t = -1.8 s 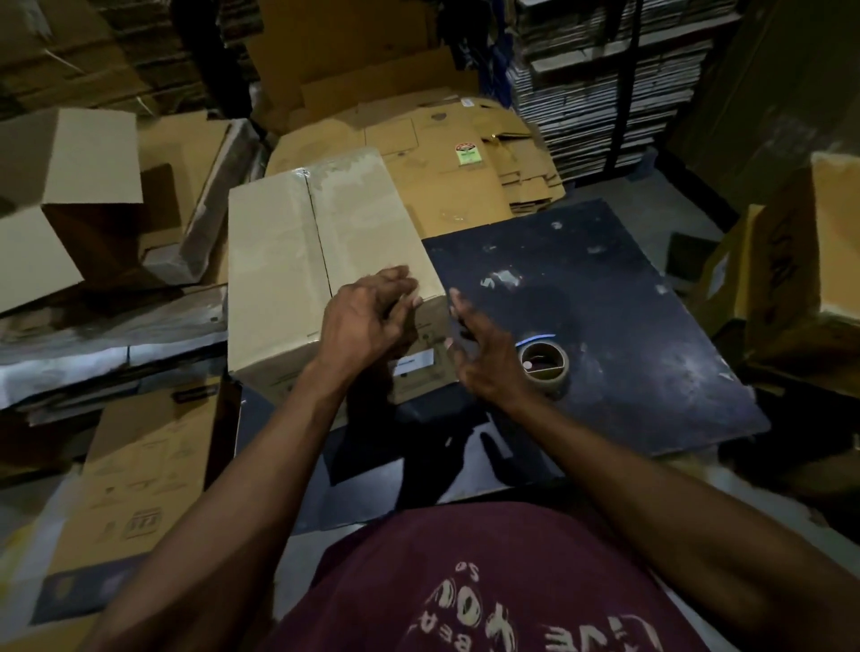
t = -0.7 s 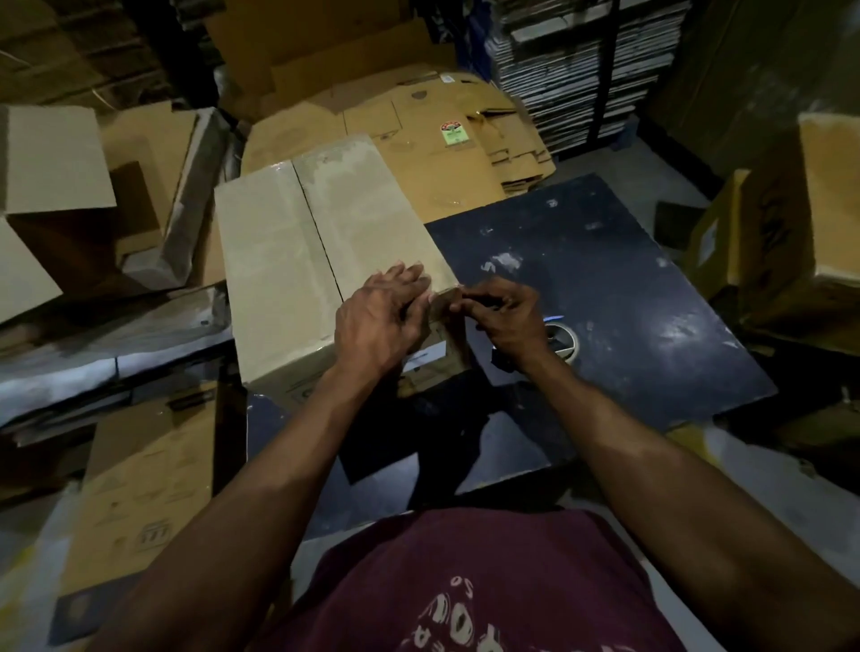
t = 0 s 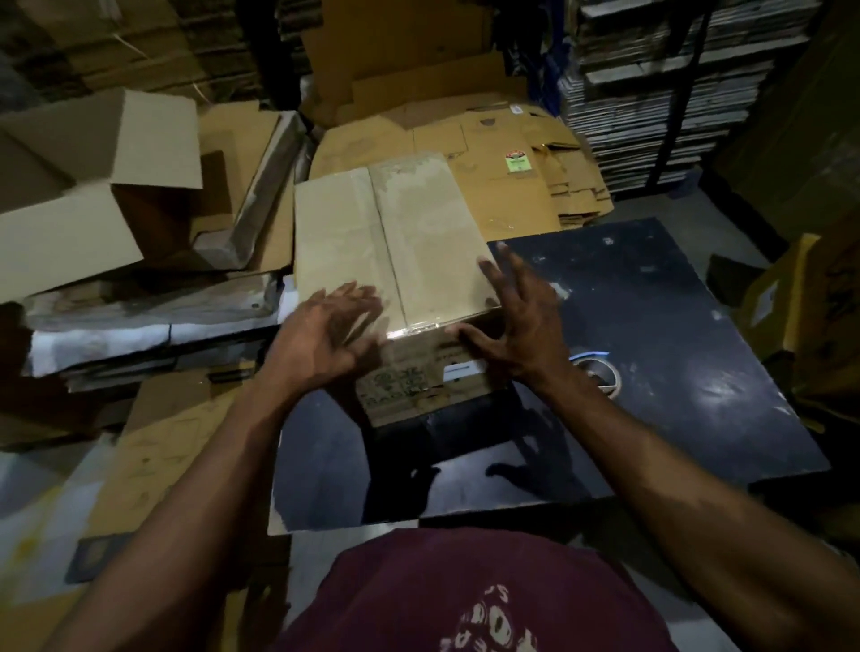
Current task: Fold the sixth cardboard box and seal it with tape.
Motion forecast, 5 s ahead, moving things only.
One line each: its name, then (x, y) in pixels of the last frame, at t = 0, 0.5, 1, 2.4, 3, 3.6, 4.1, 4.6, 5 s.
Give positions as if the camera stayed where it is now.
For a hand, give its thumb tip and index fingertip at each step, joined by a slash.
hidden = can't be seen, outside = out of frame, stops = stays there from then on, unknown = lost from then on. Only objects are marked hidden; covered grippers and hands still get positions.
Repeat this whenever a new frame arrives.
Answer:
pale beige cardboard box: (399, 276) (367, 282) (347, 285) (475, 179) outside outside outside outside outside
left hand: (387, 334)/(380, 297) (303, 396)/(327, 316) (316, 379)/(326, 320) (413, 149)/(392, 150) outside outside outside outside outside
right hand: (453, 326)/(485, 255) (379, 357)/(402, 296) (319, 370)/(356, 315) (559, 160)/(579, 166) outside outside outside outside outside

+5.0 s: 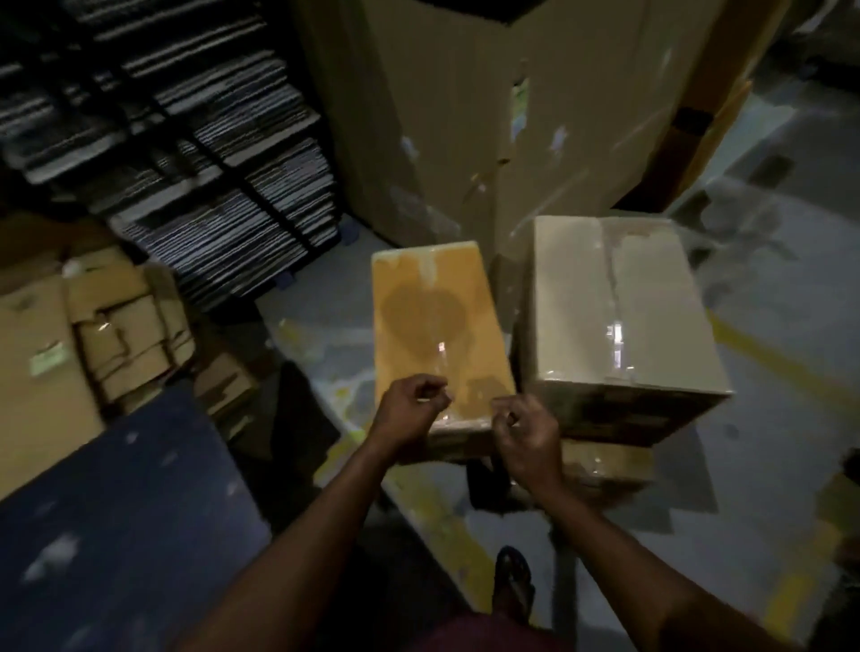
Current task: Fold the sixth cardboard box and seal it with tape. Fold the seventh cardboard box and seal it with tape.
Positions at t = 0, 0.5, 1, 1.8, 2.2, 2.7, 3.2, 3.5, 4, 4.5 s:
left hand: (451, 398)/(448, 391) outside outside outside outside outside outside outside outside unknown
right hand: (504, 412)/(495, 407) outside outside outside outside outside outside outside outside outside

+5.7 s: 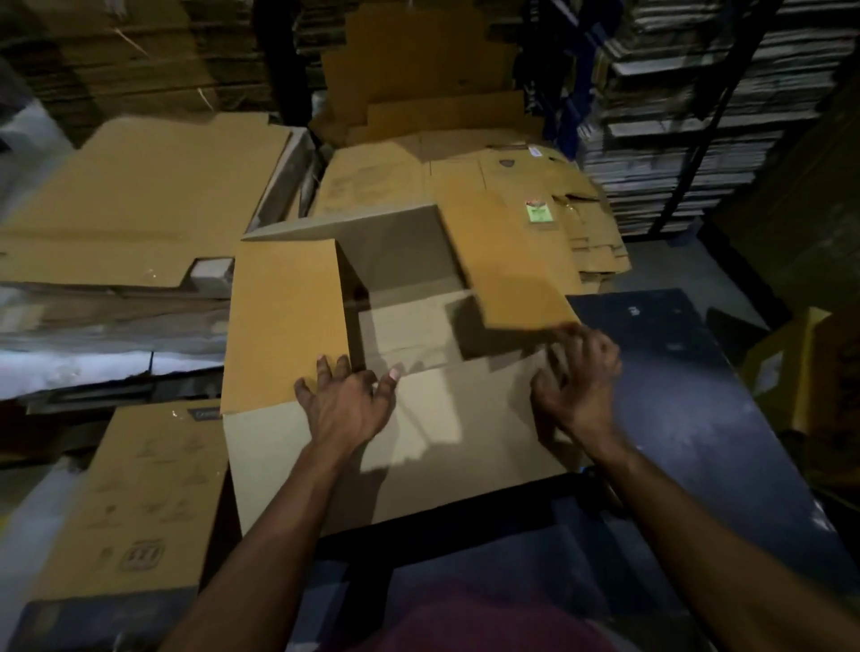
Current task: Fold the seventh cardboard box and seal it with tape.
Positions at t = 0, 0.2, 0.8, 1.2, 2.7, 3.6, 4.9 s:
large yellow-brown cardboard box: (410, 356) (407, 354) (385, 383) (374, 399) (315, 371) (340, 368) (407, 362)
left hand: (392, 371)/(370, 390) (392, 365)/(370, 383) (408, 433)/(377, 440) (368, 319)/(356, 385) (172, 356)/(172, 328) (209, 392)/(196, 365) (462, 370)/(412, 324)
right hand: (539, 369)/(554, 331) (501, 461)/(501, 360) (576, 403)/(544, 387) (488, 298)/(483, 293) (350, 373)/(356, 362) (438, 288)/(470, 279) (647, 448)/(645, 441)

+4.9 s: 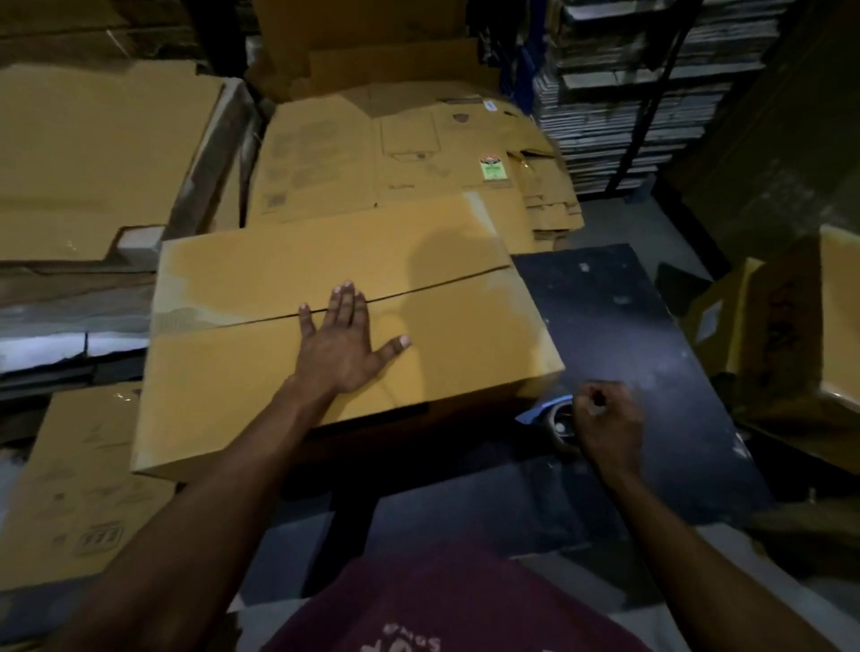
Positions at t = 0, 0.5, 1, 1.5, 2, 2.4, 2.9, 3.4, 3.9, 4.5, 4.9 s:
large yellow-brown cardboard box: (347, 329) (350, 330) (364, 326) (414, 342) (425, 343) stops
blue tape dispenser with clear tape roll: (558, 421) (548, 451) (415, 401) (288, 310) (268, 330) (232, 357) (218, 341) (206, 347) (236, 358) (225, 365) (207, 371)
left hand: (407, 335)/(356, 291) (406, 336)/(357, 290) (248, 341)/(216, 300) (261, 401)/(219, 348) (155, 360)/(189, 347) (107, 355)/(188, 351) (162, 361)/(170, 349) (145, 371)/(129, 358) (152, 400)/(140, 392) (203, 399)/(190, 395) (145, 375)/(158, 370)
right hand: (589, 399)/(588, 393) (559, 436)/(558, 427) (423, 388)/(411, 368) (321, 308)/(278, 299) (275, 349)/(270, 305) (245, 371)/(235, 316) (237, 350)/(213, 301) (214, 363)/(197, 308) (250, 355)/(199, 331) (239, 362)/(182, 343) (221, 387)/(175, 343)

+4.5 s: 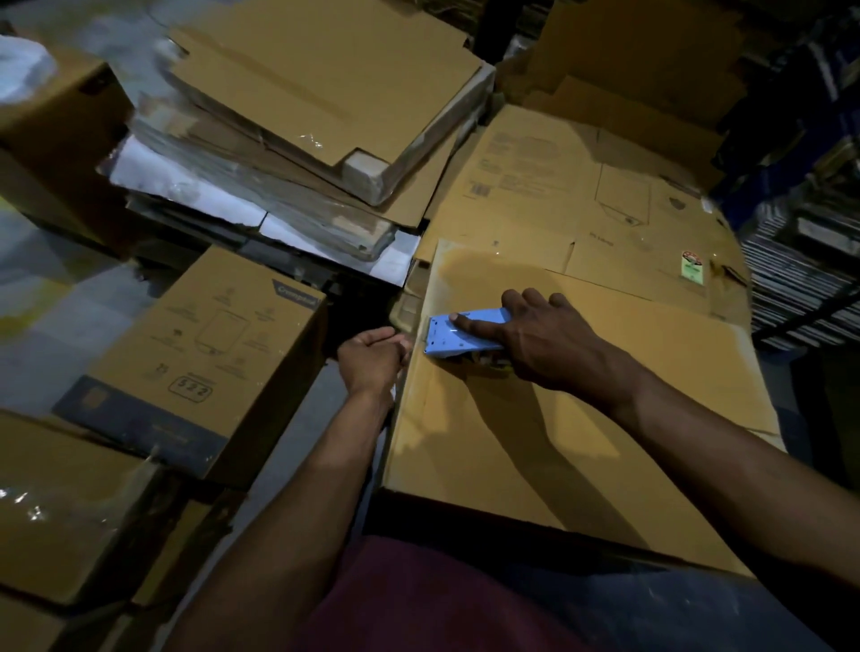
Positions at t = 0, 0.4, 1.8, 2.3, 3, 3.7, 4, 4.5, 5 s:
large yellow-brown cardboard box: (578, 403) (578, 403) (583, 404) (576, 412) (552, 421) (533, 418) (522, 420) (513, 408) (509, 405)
blue tape dispenser with clear tape roll: (473, 340) (454, 336) (510, 365) (503, 359) (567, 404) (570, 402) (630, 425) (668, 430) (671, 436)
left hand: (406, 347)/(396, 336) (395, 306)/(403, 306) (461, 385)/(438, 311) (491, 400)/(463, 323) (472, 411)/(453, 323) (564, 457)/(523, 366) (558, 454)/(523, 364) (628, 495)/(608, 399) (597, 449)/(564, 362)
right hand: (488, 346)/(455, 302) (464, 358)/(444, 297) (539, 378)/(488, 349) (529, 371)/(483, 349) (564, 426)/(578, 419) (598, 418)/(561, 399) (657, 448)/(631, 425) (684, 436)/(668, 431) (678, 441)/(666, 420)

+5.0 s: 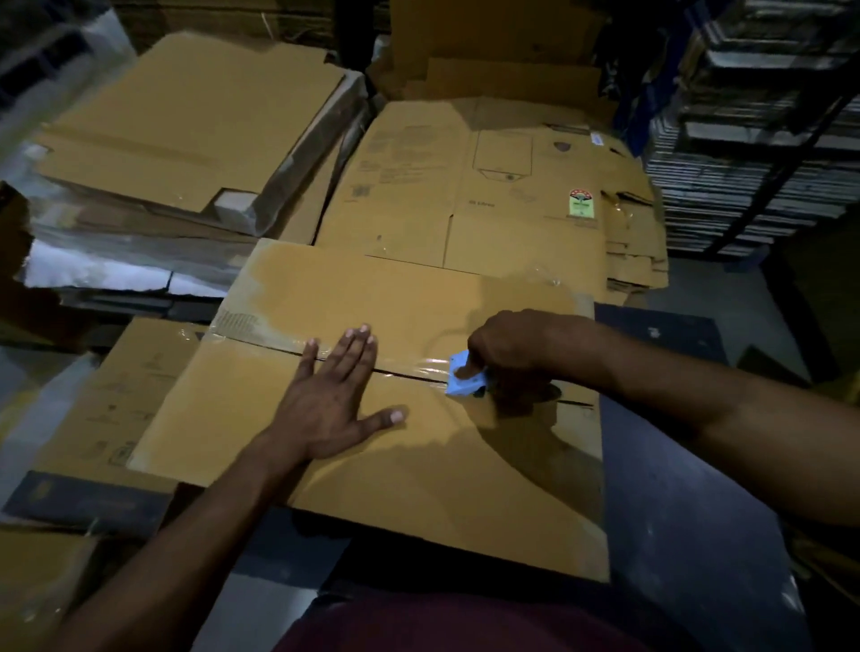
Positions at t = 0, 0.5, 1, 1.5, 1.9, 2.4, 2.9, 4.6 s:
large yellow-brown cardboard box: (396, 390) (400, 390) (406, 395) (403, 390) (399, 388) (408, 383) (383, 340) (443, 360)
blue tape dispenser with clear tape roll: (476, 378) (512, 391) (513, 391) (600, 401) (590, 403) (649, 407) (589, 383) (615, 460)
left hand: (400, 410)/(370, 335) (405, 417)/(375, 335) (403, 432)/(363, 351) (493, 455)/(452, 366) (603, 507)/(549, 385) (656, 499)/(584, 385) (539, 426)/(532, 350) (558, 435)/(551, 357)
right hand: (475, 381)/(476, 364) (516, 404)/(502, 387) (519, 400)/(508, 381) (625, 403)/(591, 398) (607, 403)/(574, 383) (665, 421)/(621, 408) (609, 402)/(572, 379) (612, 450)/(598, 440)

